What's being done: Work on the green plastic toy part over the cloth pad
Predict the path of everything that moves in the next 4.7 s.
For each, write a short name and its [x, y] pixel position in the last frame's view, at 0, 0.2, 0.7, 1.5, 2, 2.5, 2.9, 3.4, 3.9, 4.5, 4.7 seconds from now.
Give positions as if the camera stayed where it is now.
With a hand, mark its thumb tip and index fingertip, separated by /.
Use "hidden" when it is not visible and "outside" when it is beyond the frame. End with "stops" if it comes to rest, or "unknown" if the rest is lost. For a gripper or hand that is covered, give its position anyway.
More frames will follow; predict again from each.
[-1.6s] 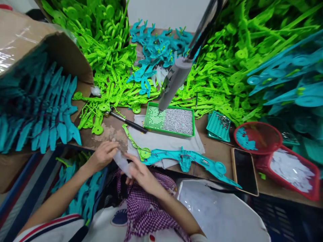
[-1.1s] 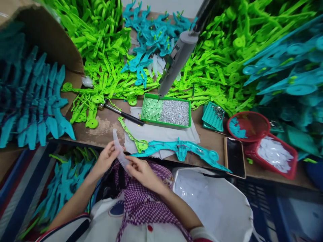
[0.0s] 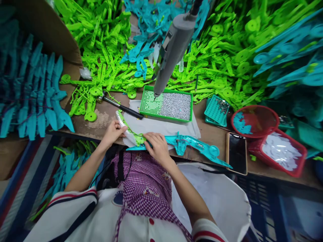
green curved toy limb with round end: [131, 131] [131, 131] [131, 131] [127, 126] [126, 127] [127, 127] [129, 130] stops
thin metal pick tool: hidden hidden hidden [222, 124] [222, 124] [222, 124] [222, 124] [222, 124] [222, 124] [214, 132] hidden
left hand: [129, 127]/[121, 123] [128, 128]/[119, 118] [125, 129]/[116, 115] [125, 125]/[115, 116] [124, 127]/[121, 119] [123, 127]/[121, 117] [122, 120]/[121, 118] stops
right hand: [145, 141]/[141, 136] [145, 141]/[142, 135] [146, 141]/[142, 135] [132, 129]/[131, 128] [128, 129]/[127, 127] [127, 129]/[124, 126] [182, 129]/[179, 126] [229, 119]/[225, 122] [222, 130]/[219, 130] [221, 129]/[214, 126] [175, 129]/[171, 128]

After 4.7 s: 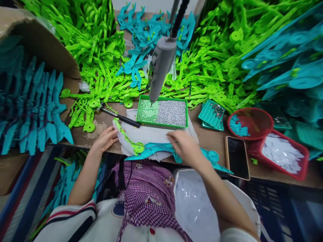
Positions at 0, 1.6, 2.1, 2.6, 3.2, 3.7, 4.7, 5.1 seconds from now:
green curved toy limb with round end: [128, 138] [127, 138] [126, 138] [126, 138] [130, 142] [125, 135] stops
right hand: [170, 136]/[167, 135] [128, 133]/[129, 135] [127, 133]/[126, 135] [129, 135]/[128, 134] [124, 133]/[122, 133] unknown

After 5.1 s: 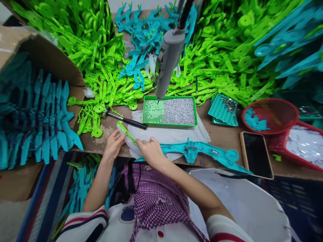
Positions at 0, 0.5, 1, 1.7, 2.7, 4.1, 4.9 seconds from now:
green curved toy limb with round end: [131, 138] [135, 141] [132, 136] [134, 140] [136, 142] [136, 141] [138, 143]
thin metal pick tool: hidden hidden hidden hidden hidden [139, 140] [148, 132]
left hand: [126, 135]/[122, 129] [127, 137]/[121, 132] [126, 137]/[122, 133] [128, 137]/[122, 133] [128, 137]/[123, 133] [126, 128]/[121, 126] [124, 128]/[122, 127]
right hand: [141, 145]/[137, 142] [139, 137]/[137, 136] [134, 135]/[136, 138] [138, 136]/[138, 139] [142, 139]/[143, 142] [137, 143]/[137, 143] [145, 133]/[143, 132]

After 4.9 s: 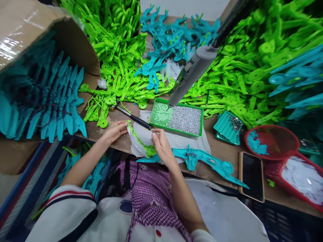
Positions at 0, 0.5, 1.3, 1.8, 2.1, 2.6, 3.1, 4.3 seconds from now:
clear curved plastic strip: [133, 139] [132, 140] [131, 135] [131, 135] [131, 135] [129, 133] [131, 135] [133, 136]
green curved toy limb with round end: [140, 141] [139, 141] [135, 135] [140, 140] [140, 140] hidden hidden hidden
green toy limb cover with round end: hidden hidden hidden [135, 97] [141, 123] [139, 138] stops
thin metal pick tool: [154, 132] [153, 135] [156, 138] [156, 138] [156, 138] [156, 138] hidden hidden
left hand: [129, 123]/[127, 122] [130, 124]/[127, 122] [127, 117]/[126, 113] [139, 104]/[142, 105] [143, 141]/[149, 139] [124, 140]/[130, 134] [128, 130]/[132, 123] [130, 130]/[133, 124]
right hand: [151, 133]/[148, 131] [152, 142]/[149, 137] [139, 150]/[136, 139] [153, 147]/[148, 143] [156, 135]/[148, 130] [149, 155]/[144, 147] [146, 150]/[139, 144] [148, 148]/[141, 143]

